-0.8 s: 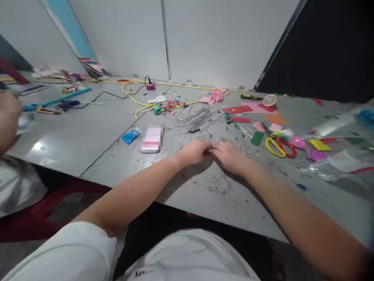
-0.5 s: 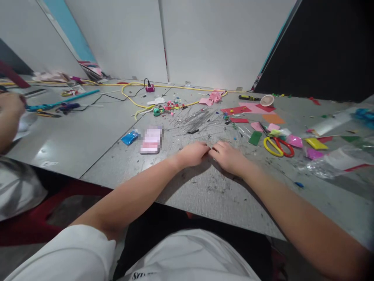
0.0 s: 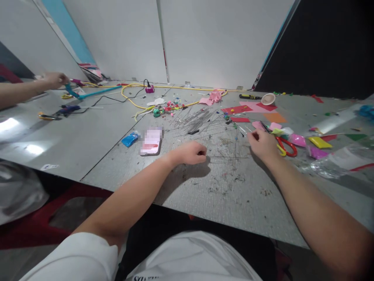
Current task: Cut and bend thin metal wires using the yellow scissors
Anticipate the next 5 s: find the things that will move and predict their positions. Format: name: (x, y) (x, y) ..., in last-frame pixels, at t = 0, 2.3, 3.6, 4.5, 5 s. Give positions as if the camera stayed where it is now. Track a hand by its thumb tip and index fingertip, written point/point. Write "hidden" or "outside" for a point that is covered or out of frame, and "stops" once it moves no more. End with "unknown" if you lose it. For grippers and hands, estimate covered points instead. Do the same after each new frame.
left hand: (201, 158)/(200, 161) (211, 154)/(218, 153) (191, 141)/(188, 140) (190, 138)/(189, 142) (197, 147)/(203, 145)
right hand: (248, 134)/(248, 138) (211, 136)/(213, 133) (195, 133)/(200, 134) (252, 134)/(253, 136) (244, 146)/(245, 148)

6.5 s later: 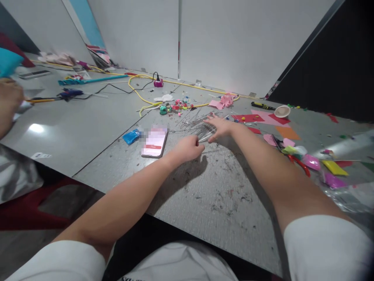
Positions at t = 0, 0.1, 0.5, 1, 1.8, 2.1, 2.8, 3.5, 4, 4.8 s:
bundle of thin metal wires: (202, 125) (202, 125) (203, 126) (204, 127) (206, 128) (213, 121) (254, 77) (232, 109) (239, 98) (221, 117)
left hand: (201, 145)/(198, 148) (201, 145)/(198, 148) (202, 143)/(199, 146) (203, 144)/(198, 145) (199, 129)/(196, 139) (191, 123)/(190, 134) unknown
right hand: (210, 142)/(202, 121) (209, 140)/(201, 119) (206, 136)/(200, 129) unknown

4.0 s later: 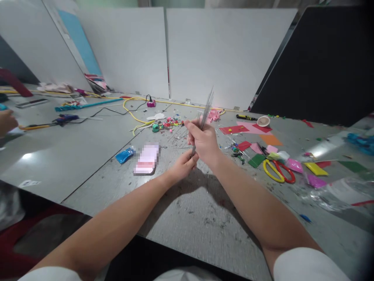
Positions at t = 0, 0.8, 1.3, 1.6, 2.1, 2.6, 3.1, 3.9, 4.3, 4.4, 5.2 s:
bundle of thin metal wires: (203, 123) (189, 139) (185, 141) (182, 139) (184, 134) (175, 129) (177, 131) (182, 131) (182, 129) (182, 128) (177, 130)
left hand: (202, 154)/(197, 161) (200, 156)/(193, 163) (197, 148)/(186, 162) (192, 144)/(184, 159) (197, 147)/(189, 156) (187, 137)/(184, 154) (190, 139)/(183, 154) (198, 149)/(194, 146) (197, 150)/(190, 152) (194, 148)/(189, 149) (196, 141)/(186, 152)
right hand: (184, 119)/(190, 127) (172, 132)/(180, 134) (189, 141)/(189, 136) (220, 149)/(220, 145) (210, 142)/(211, 143) (226, 158)/(216, 150) (224, 160)/(224, 164) (201, 119)/(204, 121) (174, 125)/(176, 125) (182, 120)/(185, 119) (241, 152)/(245, 151)

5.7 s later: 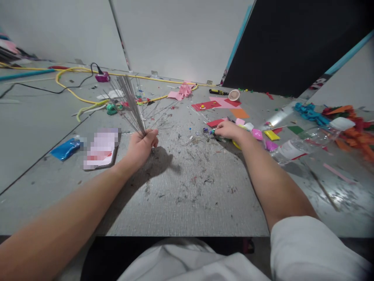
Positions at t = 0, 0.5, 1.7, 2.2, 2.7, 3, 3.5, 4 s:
small red paper strip: (214, 123) (201, 108) (180, 120) stops
tangle of wire with colorful scraps: (210, 132) (209, 124) (239, 87) (244, 116) (245, 125) (237, 123) (241, 127) (241, 127)
left hand: (158, 131)/(151, 145) (156, 127)/(152, 142) (163, 130)/(155, 145) (159, 124)/(153, 141) (159, 124)/(147, 140) stops
right hand: (215, 135)/(217, 135) (212, 126)/(212, 124) (222, 100)/(217, 107) unknown

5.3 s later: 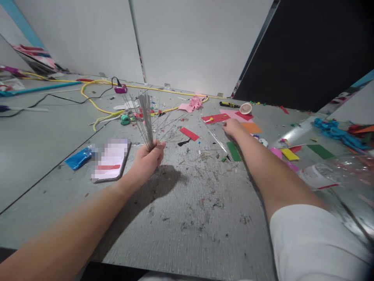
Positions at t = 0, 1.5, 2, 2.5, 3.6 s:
bundle of thin metal wires: (148, 126) (147, 127) (160, 132) (174, 129) (150, 130)
left hand: (167, 143)/(157, 153) (168, 142)/(158, 153) (180, 166)/(175, 152) (183, 155)/(178, 155) unknown
right hand: (223, 128)/(222, 129) (224, 90)/(223, 106) (167, 124)/(163, 135) (163, 125)/(173, 116) (118, 125)/(140, 130)

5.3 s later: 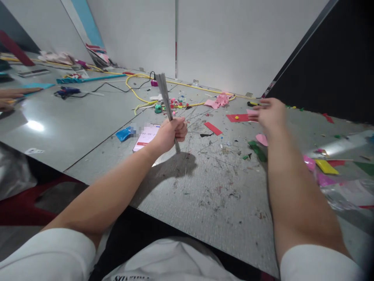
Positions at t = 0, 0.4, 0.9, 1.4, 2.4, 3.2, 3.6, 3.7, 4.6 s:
bundle of thin metal wires: (168, 109) (172, 111) (179, 115) (177, 114) (177, 119) (188, 138) (188, 137) (189, 137) (184, 129)
left hand: (188, 119)/(174, 130) (187, 119)/(175, 131) (193, 135)/(180, 135) (193, 132)/(181, 132) (180, 134)/(172, 134) (174, 149)/(173, 150) (173, 148)/(175, 149) (173, 148)/(175, 148) (180, 135)/(175, 141)
right hand: (243, 101)/(246, 105) (212, 165)/(210, 167) (213, 160)/(211, 163) (189, 167)/(193, 170) (189, 133)/(188, 127) (187, 118)/(181, 112) (193, 121)/(188, 122) (195, 123)/(191, 124) (198, 144)/(197, 144)

